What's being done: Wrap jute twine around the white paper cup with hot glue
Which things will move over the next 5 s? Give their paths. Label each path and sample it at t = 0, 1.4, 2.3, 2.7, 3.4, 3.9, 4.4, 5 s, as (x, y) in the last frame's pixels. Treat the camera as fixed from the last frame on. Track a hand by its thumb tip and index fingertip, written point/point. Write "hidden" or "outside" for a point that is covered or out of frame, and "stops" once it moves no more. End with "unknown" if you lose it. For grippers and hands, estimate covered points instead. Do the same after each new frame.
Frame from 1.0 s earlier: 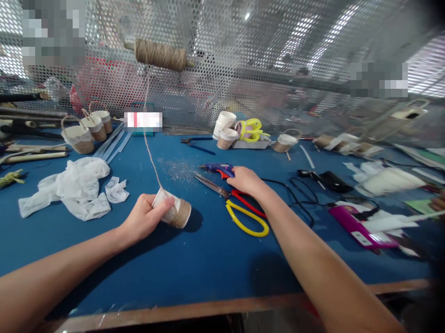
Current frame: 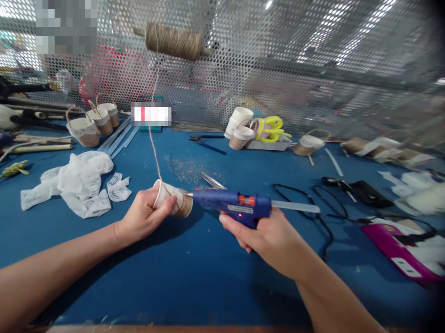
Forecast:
blue hot glue gun: (236, 204) (234, 216) (236, 212) (235, 218) (240, 212) (242, 213) (244, 209) (242, 214)
left hand: (173, 198)/(166, 215) (177, 194)/(185, 206) (176, 199)/(173, 215) (175, 197)/(177, 211) (176, 202)/(167, 220) (175, 202)/(173, 218) (176, 204)/(165, 223) (176, 200)/(171, 218)
right hand: (220, 215)/(226, 224) (221, 227)/(225, 232) (225, 225)/(238, 240) (223, 231)/(230, 242) (227, 224)/(245, 243) (228, 227)/(250, 250) (228, 222)/(258, 250) (228, 229)/(245, 250)

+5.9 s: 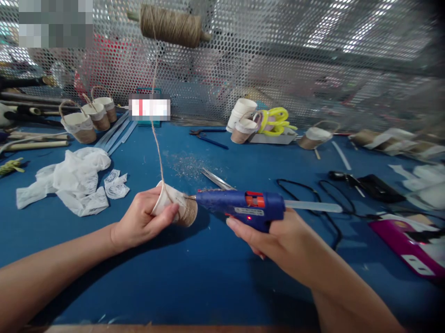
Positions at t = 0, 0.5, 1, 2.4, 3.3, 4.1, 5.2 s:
white paper cup partly wrapped in twine: (177, 204) (173, 199) (174, 200) (181, 214) (181, 219) (182, 210) (184, 208)
blue hot glue gun: (244, 205) (255, 192) (248, 163) (245, 172) stops
jute twine strand: (159, 157) (154, 154) (163, 156) (190, 170) (191, 173) (194, 168) (193, 169)
left hand: (175, 204)/(163, 224) (172, 192)/(165, 210) (172, 190)/(181, 200) (176, 203)/(182, 223) (173, 215)/(159, 241) (182, 215)/(178, 221) (182, 205)/(186, 208)
right hand: (230, 222)/(257, 248) (235, 210)/(238, 219) (246, 163)/(252, 178) (188, 188)/(190, 188) (186, 193)/(190, 196) (194, 185)/(198, 195) (192, 186)/(196, 191)

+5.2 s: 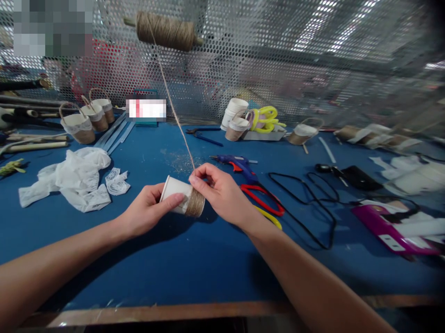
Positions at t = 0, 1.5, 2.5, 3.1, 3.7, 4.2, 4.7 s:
white paper cup partly wrapped in twine: (184, 198) (177, 197) (185, 209) (198, 251) (187, 218) (183, 209) (184, 210)
blue hot glue gun: (237, 164) (237, 164) (237, 164) (237, 164) (237, 164) (237, 164) (245, 155)
jute twine strand: (191, 161) (182, 167) (177, 153) (180, 185) (154, 155) stops
left hand: (182, 195)/(186, 199) (184, 199)/(179, 194) (190, 218)/(190, 209) (203, 260)/(205, 251) (194, 224)/(192, 216) (190, 215)/(188, 211) (188, 207)/(189, 208)
right hand: (191, 177)/(194, 182) (184, 184)/(187, 188) (171, 141)/(171, 154) (197, 207)/(183, 218) (179, 161)/(174, 154) (184, 196)/(173, 196) (209, 169)/(205, 170)

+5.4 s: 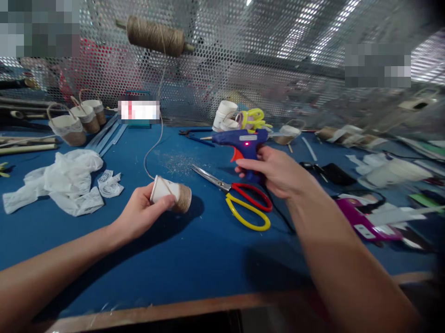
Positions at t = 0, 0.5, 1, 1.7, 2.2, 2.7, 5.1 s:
blue hot glue gun: (243, 143) (225, 188) (224, 189) (224, 190) (224, 192) (225, 195) (222, 200)
left hand: (174, 196)/(174, 196) (174, 193)/(176, 196) (174, 196)/(177, 199) (174, 197)/(177, 202) (174, 194)/(175, 200) (175, 192)/(178, 189) (174, 186)/(178, 183)
right hand: (234, 163)/(237, 160) (211, 201)/(216, 207) (211, 201)/(224, 213) (212, 203)/(224, 212) (214, 204)/(228, 221) (226, 209)/(213, 212) (217, 213)/(213, 219)

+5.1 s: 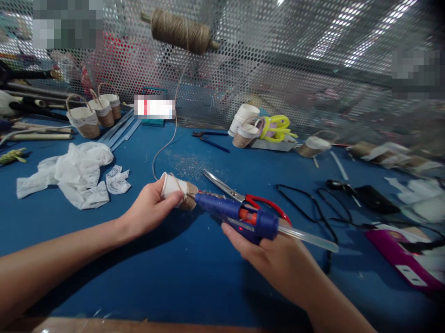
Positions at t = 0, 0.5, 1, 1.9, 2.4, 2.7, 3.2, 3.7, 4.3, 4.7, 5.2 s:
white paper cup partly wrapped in twine: (178, 191) (178, 190) (179, 191) (179, 192) (179, 192) (179, 192) (182, 195) (184, 200) (178, 193) (178, 189) (179, 193)
blue hot glue gun: (239, 216) (241, 217) (241, 218) (240, 222) (244, 220) (250, 219) (250, 214) (249, 212) (246, 219) (237, 224) (249, 217)
left hand: (183, 192)/(188, 189) (183, 192)/(189, 189) (183, 192)/(189, 190) (183, 193)/(191, 192) (181, 195)/(185, 193) (182, 199)/(191, 200) (181, 205)/(186, 210) (183, 212)/(192, 217) (181, 198)/(188, 195) (181, 193)/(183, 191) (182, 200)/(188, 201)
right hand: (230, 229)/(223, 234) (231, 225)/(231, 236) (229, 226)/(227, 226) (231, 226)/(226, 230) (232, 227)/(230, 230) (238, 225)/(240, 245) (245, 233)/(222, 234) (245, 229)/(224, 228) (236, 228)/(230, 232) (228, 236)/(222, 236) (236, 226)/(232, 238)

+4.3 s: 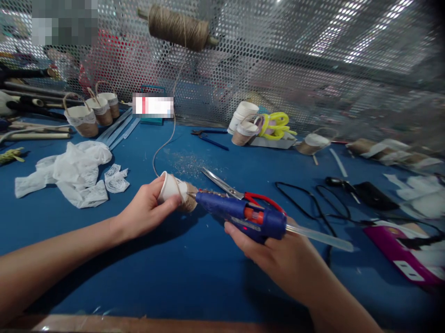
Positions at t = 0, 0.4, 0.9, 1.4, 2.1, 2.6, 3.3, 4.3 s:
white paper cup partly wrapped in twine: (177, 191) (176, 187) (177, 191) (184, 200) (184, 205) (194, 227) (190, 221) (194, 229)
blue hot glue gun: (244, 216) (235, 221) (246, 214) (244, 206) (244, 163) (252, 171) stops
jute twine strand: (156, 153) (156, 153) (156, 153) (156, 153) (156, 153) (173, 173) (222, 194) (210, 189)
left hand: (180, 196)/(187, 193) (179, 191)/(182, 189) (180, 198)/(186, 198) (182, 212)/(185, 221) (181, 215)/(184, 221) (191, 246)/(196, 256) (190, 212)/(192, 222) (187, 227)/(187, 245)
right hand: (234, 225)/(229, 229) (226, 233)/(221, 233) (234, 223)/(230, 235) (234, 223)/(227, 227) (241, 163)/(248, 175) (189, 172)/(176, 207) (230, 172)/(225, 178) (206, 184)/(204, 190)

